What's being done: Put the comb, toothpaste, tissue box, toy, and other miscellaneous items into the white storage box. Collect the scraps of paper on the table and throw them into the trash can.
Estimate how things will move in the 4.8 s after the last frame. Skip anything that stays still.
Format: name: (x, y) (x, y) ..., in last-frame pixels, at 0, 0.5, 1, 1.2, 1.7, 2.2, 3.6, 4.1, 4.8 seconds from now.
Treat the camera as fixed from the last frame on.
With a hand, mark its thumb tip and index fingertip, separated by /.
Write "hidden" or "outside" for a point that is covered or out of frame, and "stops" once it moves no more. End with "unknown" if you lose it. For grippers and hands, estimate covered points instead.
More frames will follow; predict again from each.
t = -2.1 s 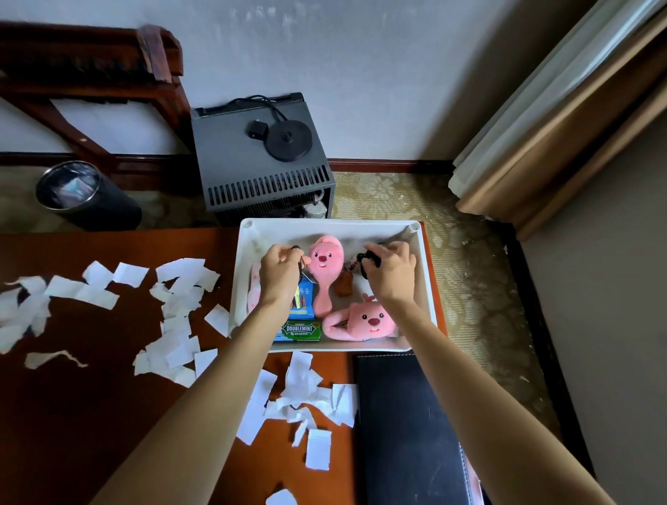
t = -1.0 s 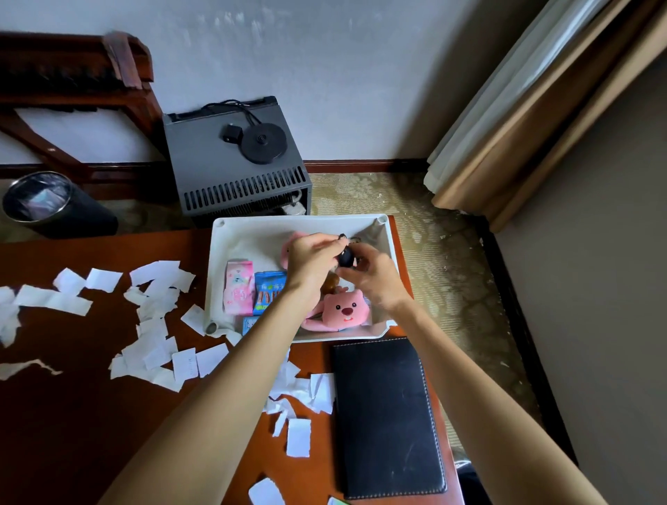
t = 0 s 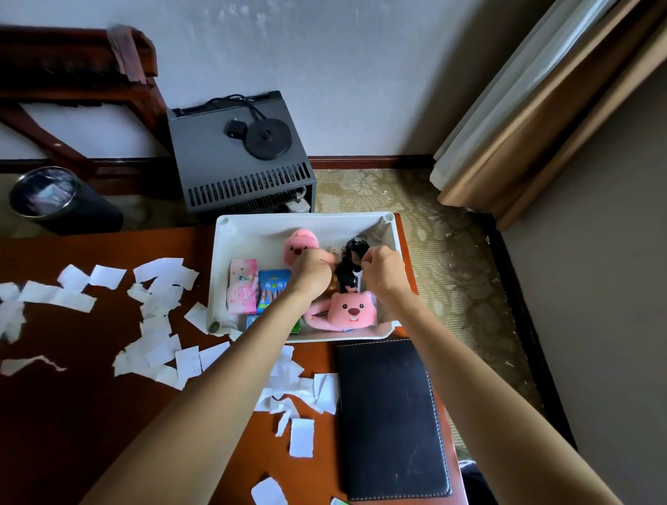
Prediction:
left hand: (320, 270)/(342, 271) (248, 308)/(265, 300) outside outside outside outside outside outside outside
right hand: (375, 263)/(366, 267) (336, 320)/(327, 313) outside outside outside outside outside outside outside

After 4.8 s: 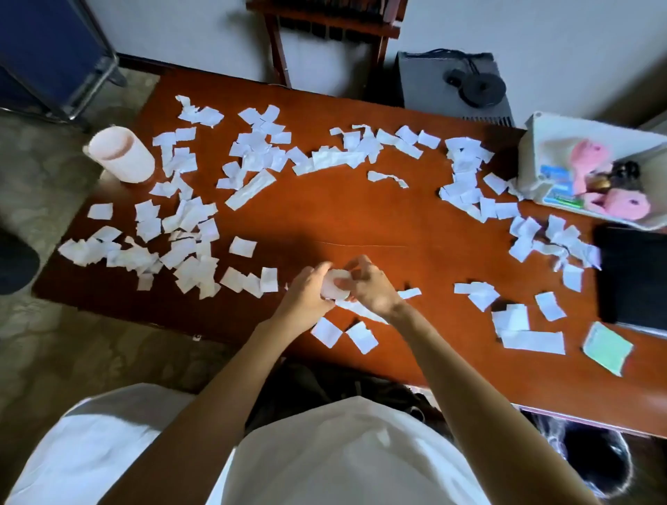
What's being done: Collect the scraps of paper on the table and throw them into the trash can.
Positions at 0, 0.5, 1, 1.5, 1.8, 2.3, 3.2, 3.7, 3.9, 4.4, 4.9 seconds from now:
white earbud case: (336, 284) (520, 306) (564, 309) (603, 237) (601, 158) (550, 129) (546, 129) (545, 123) (543, 123) (555, 130) (552, 149)
flat green packet: (608, 348) (608, 348) (605, 337) (625, 241) (619, 170) (551, 150) (553, 146) (552, 141) (546, 150) (544, 162) (544, 162)
left hand: (334, 299)/(331, 262) (525, 320)/(507, 294) (559, 320)/(555, 292) (602, 256)/(595, 228) (599, 173)/(587, 146) (545, 142)/(538, 119) (546, 142)/(537, 119) (547, 137)/(536, 116) (546, 137)/(534, 116) (550, 138)/(547, 116) (539, 146)/(542, 140)
right hand: (337, 278)/(344, 273) (546, 300)/(535, 299) (591, 334)/(623, 348) (634, 237)/(642, 256) (634, 170)/(624, 177) (568, 154)/(560, 155) (569, 159)/(560, 138) (579, 143)/(565, 136) (572, 151)/(559, 151) (577, 160)/(565, 161) (578, 172)/(570, 171)

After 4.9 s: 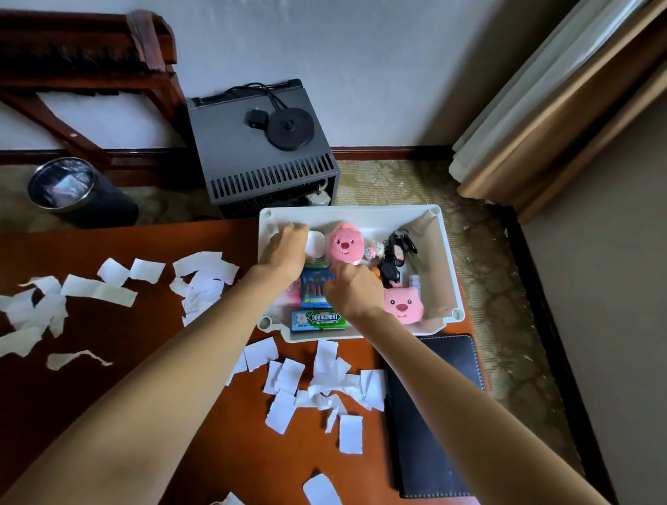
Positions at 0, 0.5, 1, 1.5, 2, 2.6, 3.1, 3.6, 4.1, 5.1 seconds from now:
bunch of white paper scraps: (341, 388) (341, 388) (341, 388) (324, 438) (319, 493) (337, 497) (354, 466) outside outside outside
left hand: (292, 248)/(300, 234) (275, 251)/(287, 236) (263, 456)/(250, 409) (276, 496)/(258, 438) outside/(245, 489) outside/(275, 494) outside/(257, 477) outside/(282, 496) outside/(300, 501) outside
right hand: (337, 280)/(335, 274) (344, 301)/(340, 289) (324, 415)/(333, 372) (324, 464)/(306, 435) outside/(325, 467) outside/(356, 500) (385, 494)/(370, 460) outside outside outside

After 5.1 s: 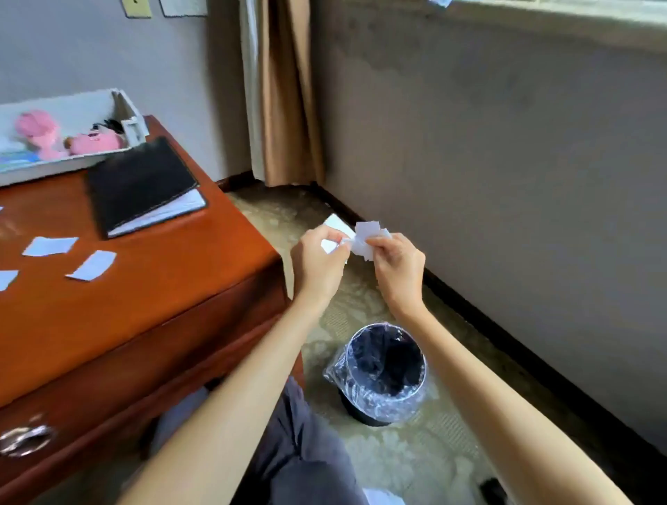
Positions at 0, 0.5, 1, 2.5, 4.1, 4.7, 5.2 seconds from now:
bunch of white paper scraps: (336, 233) (388, 323) (382, 357) hidden hidden hidden hidden
bunch of white paper scraps: (368, 237) (413, 339) (397, 359) hidden hidden hidden hidden
left hand: (344, 241)/(349, 242) (390, 327)/(395, 330) (374, 348)/(382, 349) outside outside outside outside
right hand: (380, 250)/(367, 243) (429, 345)/(416, 340) (398, 363)/(397, 359) (64, 295)/(68, 276) outside outside outside

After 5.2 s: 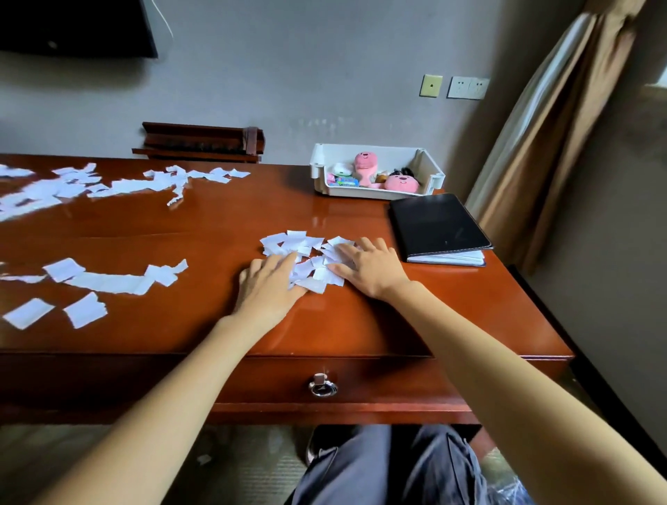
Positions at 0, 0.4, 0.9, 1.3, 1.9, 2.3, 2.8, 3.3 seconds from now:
bunch of white paper scraps: (296, 260) (301, 248) (319, 215) (343, 216) (561, 251) outside (637, 475) (582, 497)
bunch of white paper scraps: (336, 257) (342, 256) (370, 236) (399, 224) (603, 257) outside (637, 501) outside
left hand: (302, 275)/(295, 247) (286, 256)/(294, 242) (305, 209)/(306, 212) (333, 215)/(338, 215) (555, 249)/(550, 255) outside (604, 480)/(607, 483) outside/(554, 500)
right hand: (331, 263)/(339, 245) (350, 249)/(355, 248) (384, 229)/(386, 230) (415, 217)/(415, 220) (632, 257)/(623, 272) outside outside outside

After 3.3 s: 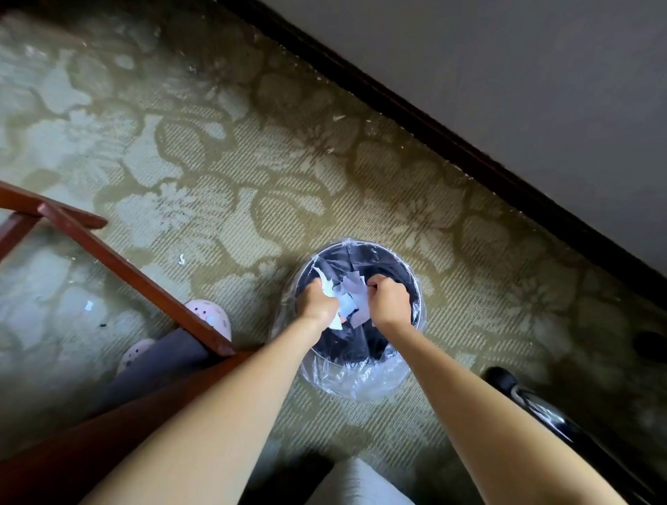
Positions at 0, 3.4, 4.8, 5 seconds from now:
bunch of white paper scraps: hidden hidden (314, 291) (329, 293)

